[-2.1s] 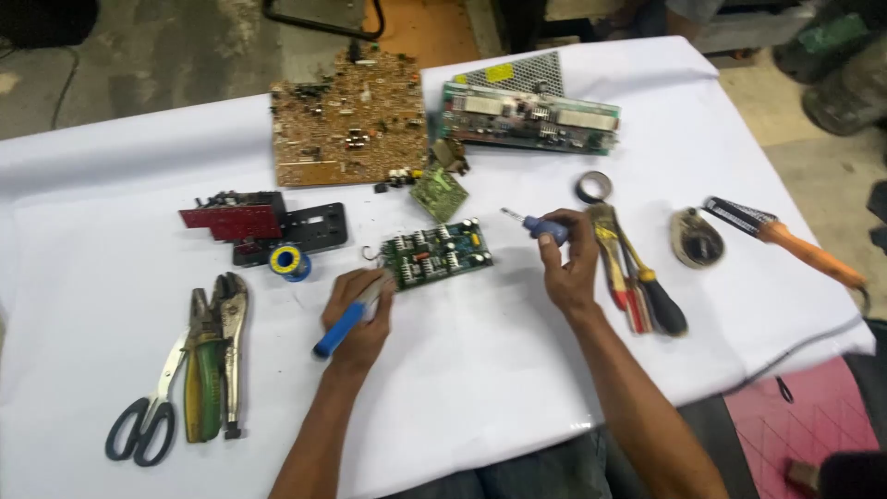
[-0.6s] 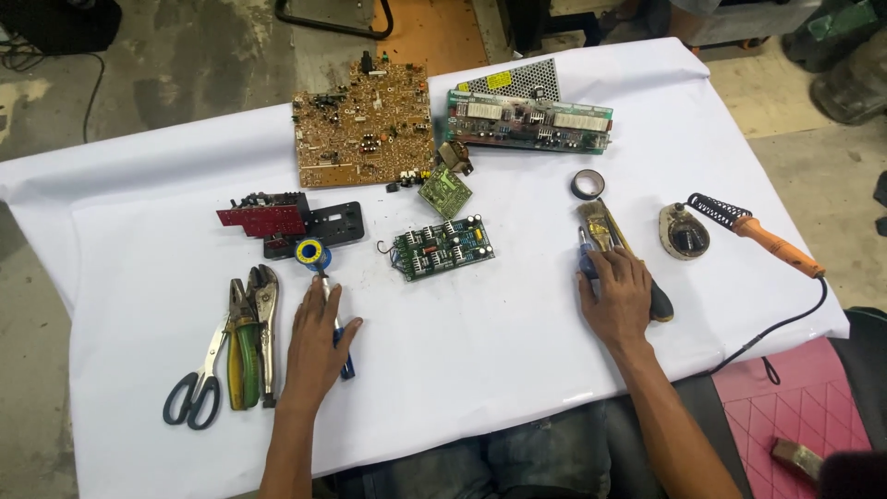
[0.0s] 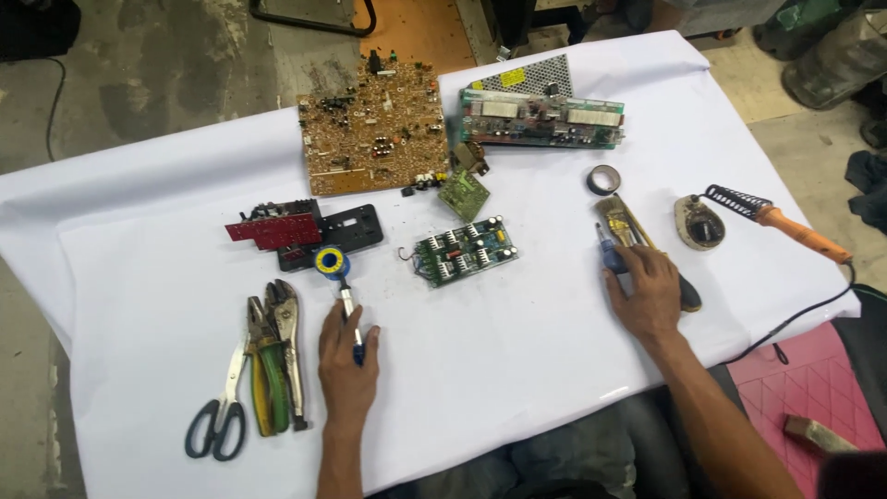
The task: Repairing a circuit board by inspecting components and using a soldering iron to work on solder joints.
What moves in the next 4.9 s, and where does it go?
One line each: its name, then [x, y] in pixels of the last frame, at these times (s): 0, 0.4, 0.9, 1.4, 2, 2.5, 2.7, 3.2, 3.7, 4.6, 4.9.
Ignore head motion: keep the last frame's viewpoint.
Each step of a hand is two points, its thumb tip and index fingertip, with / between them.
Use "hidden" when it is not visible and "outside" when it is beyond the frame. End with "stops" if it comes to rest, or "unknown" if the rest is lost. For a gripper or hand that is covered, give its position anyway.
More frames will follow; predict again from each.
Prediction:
blue and silver desoldering pump: [351, 317] [375, 322] [357, 327] [340, 331] stops
stubby blue screwdriver: [610, 254] [628, 232] [596, 261] stops
green rectangular circuit board with wires: [466, 251] [466, 251] [466, 251] [456, 253] [461, 263] [465, 256] [458, 251] [455, 252] [442, 243] [431, 236] [429, 229]
left hand: [374, 332]/[358, 307] [395, 332]/[380, 308] [374, 310]/[356, 289] [442, 280]/[411, 243] [426, 294]/[409, 256] [415, 279]/[423, 265] [417, 280]/[426, 272] [421, 288]/[377, 261] [406, 272]/[398, 248] [403, 267]/[388, 240] [404, 263]/[391, 243]
right hand: [607, 270]/[619, 247] [626, 253]/[639, 226] [537, 272]/[543, 240] [481, 259]/[481, 217] [497, 271]/[496, 234] [505, 259]/[502, 247] [500, 253]/[493, 252] [482, 290]/[481, 233] [473, 284]/[475, 229] [404, 262]/[406, 258] [407, 255]/[411, 253]

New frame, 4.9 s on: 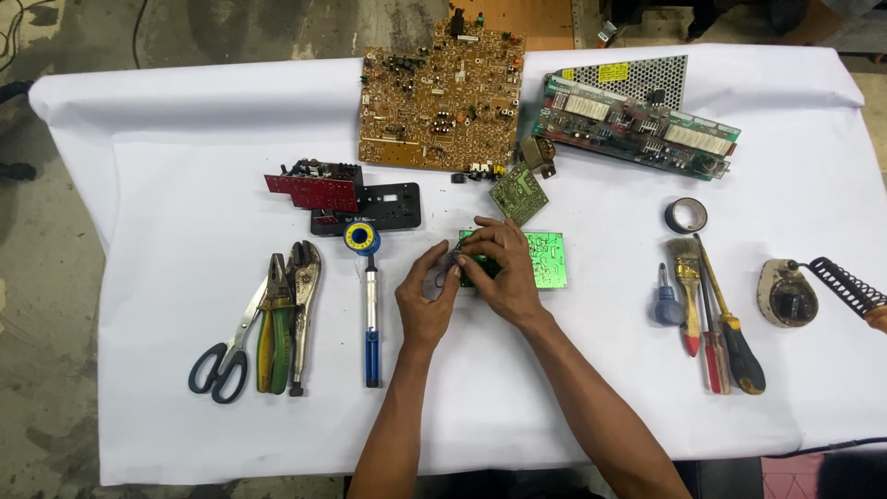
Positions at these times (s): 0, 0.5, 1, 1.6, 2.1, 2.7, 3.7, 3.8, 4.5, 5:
left hand: [455, 268]/[445, 243] [455, 265]/[453, 248] [453, 259]/[454, 251] [448, 256]/[452, 252] [445, 255]/[451, 250] [454, 259]/[451, 249] [462, 266]/[454, 259] [461, 265]/[455, 261] [452, 267]/[455, 266] [458, 267]/[462, 265]

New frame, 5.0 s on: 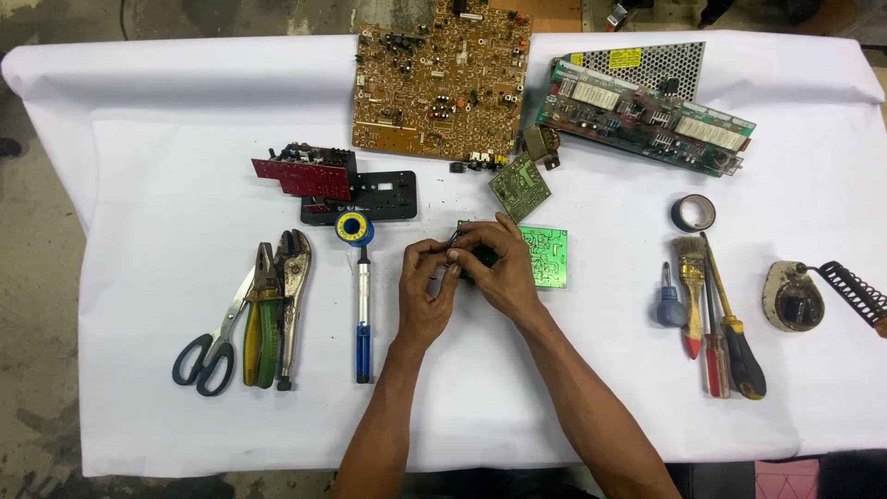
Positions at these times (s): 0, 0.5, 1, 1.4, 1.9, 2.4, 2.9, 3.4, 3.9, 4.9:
left hand: [454, 263]/[458, 261] [444, 259]/[453, 257] [455, 260]/[446, 256] [442, 246]/[445, 235] [437, 239]/[442, 235] [435, 238]/[440, 233] [442, 238]/[441, 230] [439, 237]/[445, 233] [459, 247]/[445, 229] [432, 249]/[430, 248]
right hand: [448, 251]/[456, 247] [466, 248]/[454, 224] [463, 236]/[460, 233] [465, 229]/[463, 229] [456, 233]/[451, 227] [456, 235]/[450, 230] [457, 235]/[452, 227] [456, 236]/[451, 232] [464, 227]/[461, 224] [477, 216]/[479, 214]

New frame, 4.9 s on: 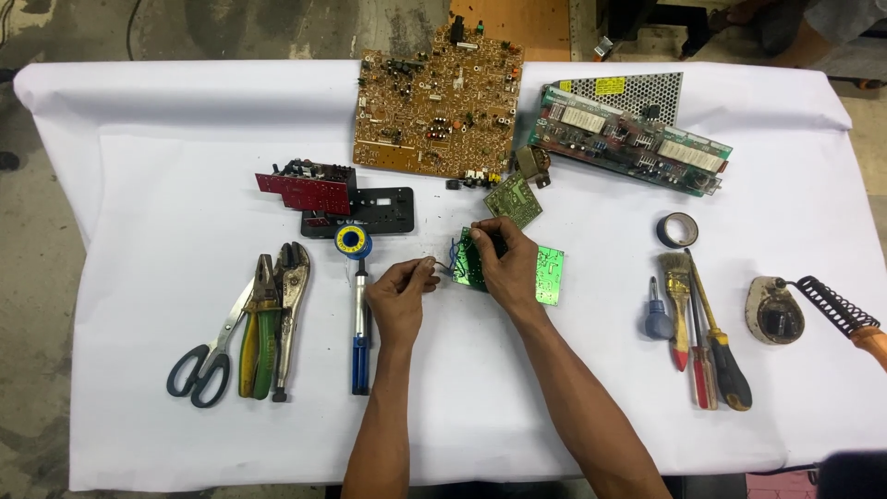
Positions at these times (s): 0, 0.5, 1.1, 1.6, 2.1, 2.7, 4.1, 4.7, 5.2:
left hand: [430, 261]/[428, 260] [414, 256]/[433, 265] [452, 257]/[449, 252] [453, 258]/[452, 252] [453, 264]/[448, 258] [453, 259]/[454, 249] [453, 256]/[451, 255] [457, 272]/[453, 268] [459, 271]/[455, 267]
right hand: [474, 229]/[475, 228] [476, 229]/[474, 225] [477, 226]/[471, 226] [461, 245]/[454, 239] [465, 238]/[466, 244] [471, 247]/[455, 239] [464, 220]/[468, 228] [457, 224]/[453, 224] [450, 249]/[441, 230]

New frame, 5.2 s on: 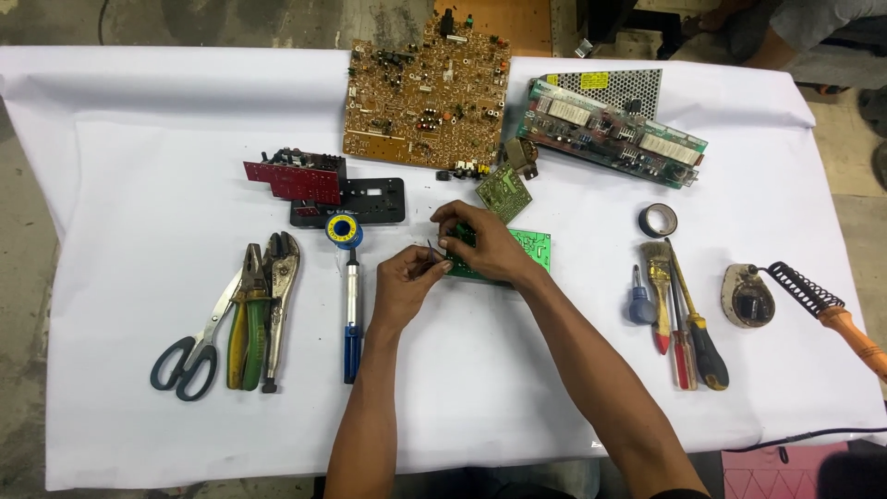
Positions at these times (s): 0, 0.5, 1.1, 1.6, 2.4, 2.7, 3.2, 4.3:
left hand: [449, 264]/[445, 260] [448, 264]/[446, 260] [450, 265]/[446, 260] [460, 251]/[439, 241] [465, 242]/[468, 231] [469, 236]/[470, 233] [468, 229]/[471, 225] [468, 248]/[445, 218]
right hand: [441, 242]/[432, 223] [441, 241]/[429, 226] [439, 241]/[433, 218] [524, 282]/[543, 244] [524, 275]/[537, 240] [524, 277]/[538, 242] [521, 274]/[535, 240] [826, 378]/[867, 383]

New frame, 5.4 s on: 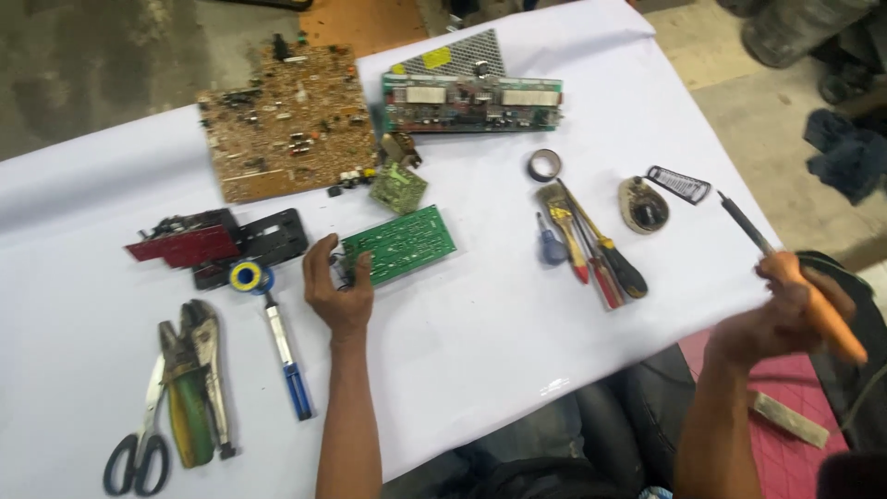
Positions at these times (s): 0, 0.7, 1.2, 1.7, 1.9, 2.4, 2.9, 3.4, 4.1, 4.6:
orange-handled soldering iron: [790, 277] [488, 244] stops
blue and yellow solder spool: [251, 277] [251, 277] [251, 278] [232, 265] [281, 274] [308, 286] [311, 284] [303, 282] [296, 278] [295, 302]
left hand: [364, 253]/[336, 238] [261, 279]/[206, 264] [250, 296]/[249, 252] [246, 273]/[222, 235] [300, 273]/[274, 256] [316, 288]/[274, 260] [326, 301]/[330, 292] [311, 298]/[312, 290] [283, 284]/[289, 270] [240, 289]/[252, 270]
right hand: [798, 286]/[808, 281] [495, 246]/[483, 225] [501, 239]/[485, 225] [494, 239]/[478, 225] [495, 238]/[481, 223] [494, 238]/[479, 223] [495, 237]/[479, 222] [493, 237]/[478, 224] [488, 237]/[474, 226] [498, 235]/[481, 221]

